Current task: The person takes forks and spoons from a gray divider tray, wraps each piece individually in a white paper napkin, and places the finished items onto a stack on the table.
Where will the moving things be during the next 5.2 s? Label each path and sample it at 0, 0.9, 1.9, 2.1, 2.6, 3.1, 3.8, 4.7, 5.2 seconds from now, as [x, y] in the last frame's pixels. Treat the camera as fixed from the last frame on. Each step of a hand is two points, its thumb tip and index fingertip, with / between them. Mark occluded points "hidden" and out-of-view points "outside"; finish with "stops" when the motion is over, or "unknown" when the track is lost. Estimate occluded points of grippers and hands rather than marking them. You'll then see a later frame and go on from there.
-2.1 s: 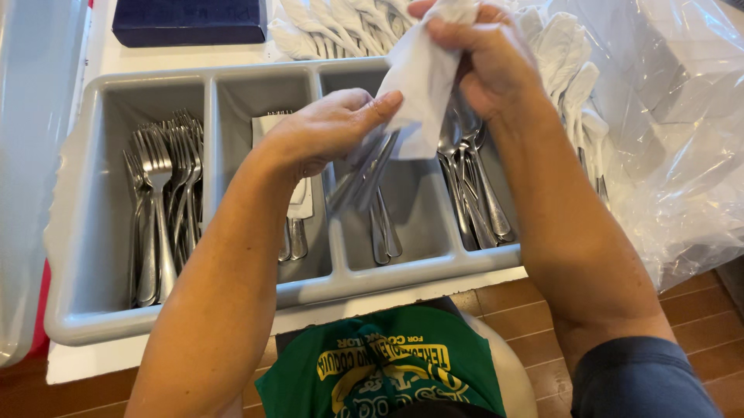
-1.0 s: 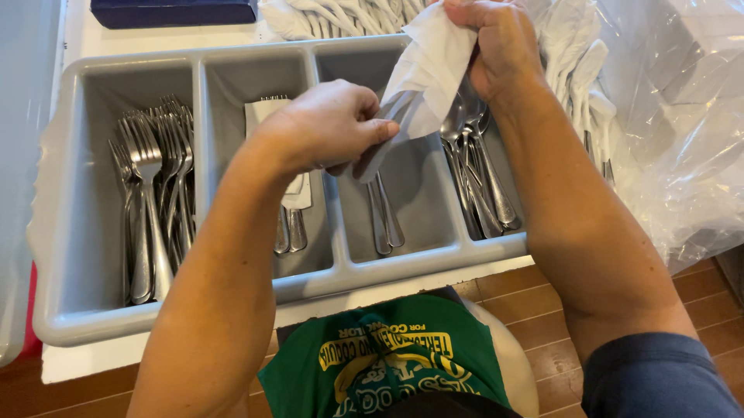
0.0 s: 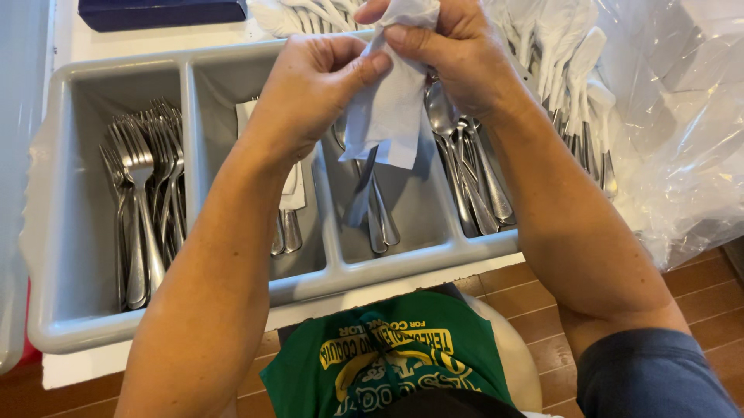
cutlery wrapped in white napkin: [386, 107] [392, 115] [386, 107] [389, 107] [394, 100] [392, 106] [403, 113] [431, 83] [432, 72]
left hand: [384, 60]/[392, 71] [390, 53]/[370, 45] [378, 64]/[378, 71] [371, 64]/[364, 64] [402, 76]/[374, 62] [388, 73]/[364, 62] [407, 81]/[405, 101] [445, 113]/[422, 82] [422, 92]/[423, 82]
right hand: [392, 35]/[373, 21] [394, 22]/[370, 15] [385, 17]/outside [383, 17]/outside [388, 10]/[381, 1] [388, 21]/[371, 1] [391, 57]/[374, 47] [425, 30]/[414, 14] [430, 21]/[418, 3]

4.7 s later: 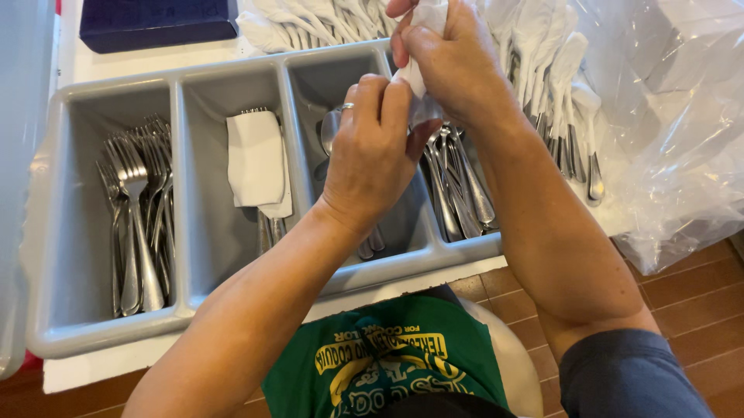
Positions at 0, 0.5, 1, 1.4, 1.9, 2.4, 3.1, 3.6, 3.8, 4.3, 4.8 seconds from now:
cutlery wrapped in white napkin: [416, 87] [416, 76] [426, 103] [409, 94] [405, 93] [406, 110] [375, 103] [368, 89] [304, 61] [330, 65] [310, 58]
left hand: [430, 117]/[405, 87] [406, 97]/[406, 87] [422, 116]/[408, 110] [414, 101]/[397, 101] [416, 118]/[393, 110] [424, 132]/[420, 122] [394, 124]/[378, 125] [379, 108]/[371, 106] [319, 44]/[318, 42] [326, 55]/[323, 41] [311, 40]/[310, 44]
right hand: [410, 35]/[398, 19] [414, 26]/[402, 9] [411, 16]/[390, 34] outside outside [387, 44]/[353, 5] [377, 38]/outside [394, 6]/outside [341, 91]/[346, 77] [339, 104]/[332, 118] [330, 107]/[327, 120]

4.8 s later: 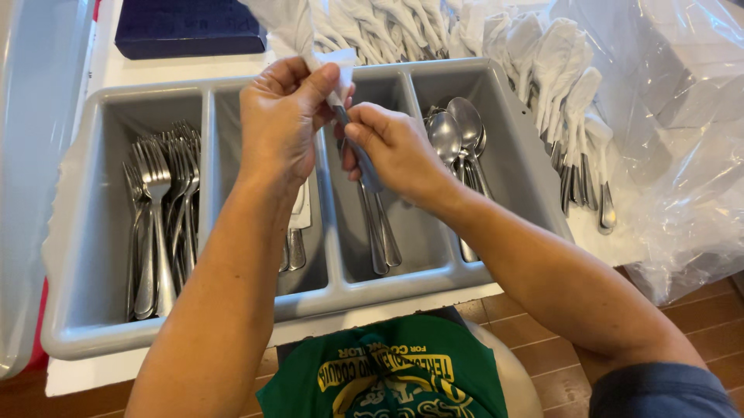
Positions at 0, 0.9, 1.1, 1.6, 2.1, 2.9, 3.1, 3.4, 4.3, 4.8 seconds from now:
cutlery wrapped in white napkin: [329, 84] [301, 64] [324, 73] [342, 69] [383, 65] [372, 129] [382, 104] [433, 53] [405, 61] [358, 97]
left hand: [331, 68]/[330, 71] [318, 62]/[328, 63] [321, 63]/[337, 67] [345, 75]/[370, 83] [388, 94]/[394, 99] [379, 207]/[391, 198] [382, 183]/[393, 180] [418, 149]/[424, 151] [391, 165]/[396, 125] [330, 7]/[358, 9]
right hand: [345, 129]/[342, 140] [348, 139]/[346, 113] [353, 145]/[337, 144] [364, 165]/[342, 175] [378, 97]/[359, 89] [381, 132]/[358, 147] [381, 112]/[361, 126] [425, 64]/[407, 86] [405, 76]/[394, 113] [359, 109]/[359, 130]

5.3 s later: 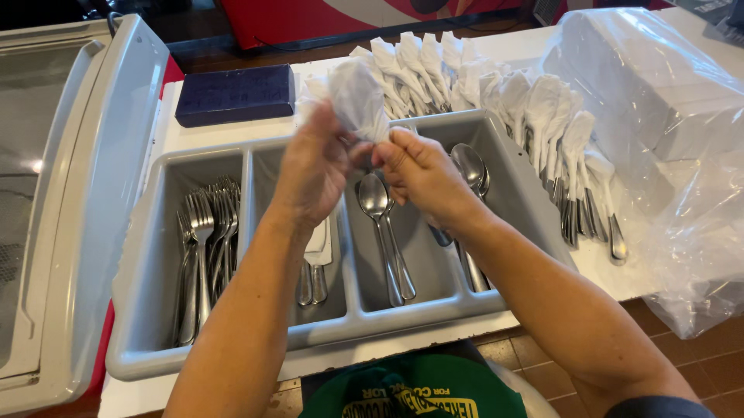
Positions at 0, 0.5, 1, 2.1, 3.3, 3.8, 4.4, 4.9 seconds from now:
cutlery wrapped in white napkin: [378, 134] [330, 103] [320, 102] [306, 122] [358, 121] [393, 167] [365, 143] [406, 130]
left hand: [326, 115]/[354, 101] [327, 105]/[340, 96] [327, 103]/[337, 113] [304, 111]/[324, 126] [370, 135]/[382, 139] [408, 177]/[410, 203] [369, 159]/[380, 167] [392, 182]/[406, 189]
right hand: [381, 148]/[379, 165] [366, 164]/[363, 162] [359, 175]/[358, 181] [356, 190]/[358, 178] [386, 138]/[402, 94] [385, 127]/[365, 102] [355, 160]/[346, 160] [414, 106]/[392, 115]

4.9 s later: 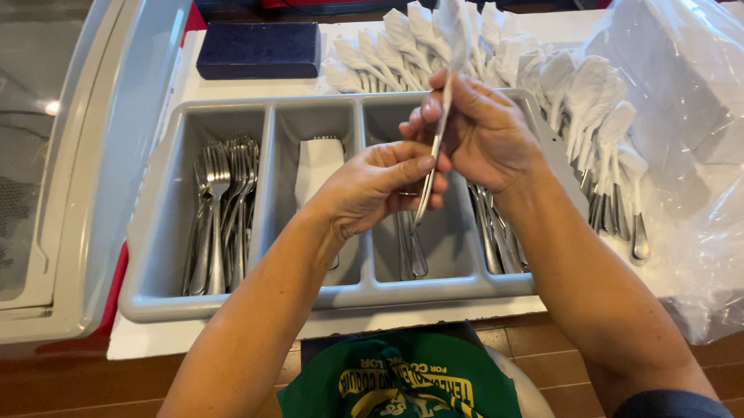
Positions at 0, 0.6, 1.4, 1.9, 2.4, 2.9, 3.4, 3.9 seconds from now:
cutlery wrapped in white napkin: [445, 107] [425, 107] [358, 156] [542, 87] [647, 156] [585, 180] [575, 193] hidden
left hand: [426, 159]/[438, 168] [417, 163]/[402, 161] [326, 79]/[351, 67] [429, 132]/[435, 104] [651, 97]/[635, 105] [586, 129]/[588, 125] [573, 136]/[575, 136] [582, 113]/[592, 109]
right hand: [460, 81]/[435, 88] [422, 105]/[414, 124] [363, 164]/[369, 182] [557, 112]/[562, 119] [656, 154]/[661, 158] [589, 179]/[590, 181] [620, 206]/[628, 187] [610, 193]/[623, 176]

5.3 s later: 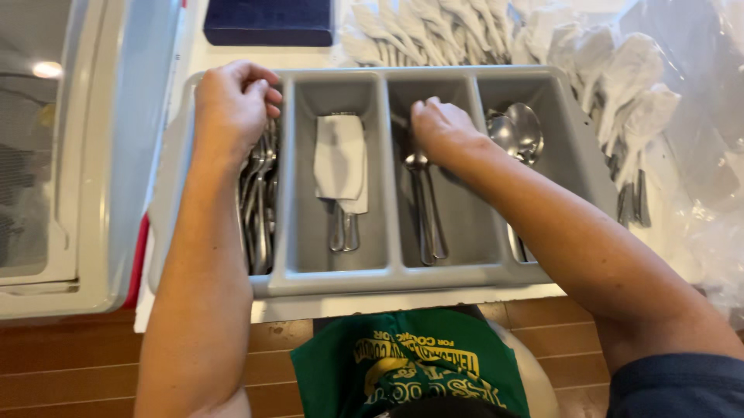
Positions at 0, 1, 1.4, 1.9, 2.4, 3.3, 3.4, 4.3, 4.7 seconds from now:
metal spoon: [425, 192] [244, 133] [239, 138] [190, 166] [183, 188] [196, 189] [197, 187] [197, 187] [231, 135]
white paper napkin: [338, 157] [338, 157] [338, 157] [226, 153] [227, 179] [241, 195] [240, 194] [241, 194] [214, 127]
left hand: [263, 81]/[277, 81] [246, 81]/[250, 83] [128, 62]/[150, 86] [266, 156]/[257, 155] [274, 163]/[259, 158] [248, 135]/[233, 121] [246, 128]/[230, 110] [240, 125]/[229, 113] [222, 94]/[220, 98]
right hand: [426, 138]/[426, 126] [261, 86]/[260, 87] [255, 135]/[257, 143] [221, 157]/[212, 159] [211, 176]/[203, 175] [219, 177]/[217, 178] [218, 178]/[216, 179] [220, 175]/[217, 177] [244, 118]/[247, 122]

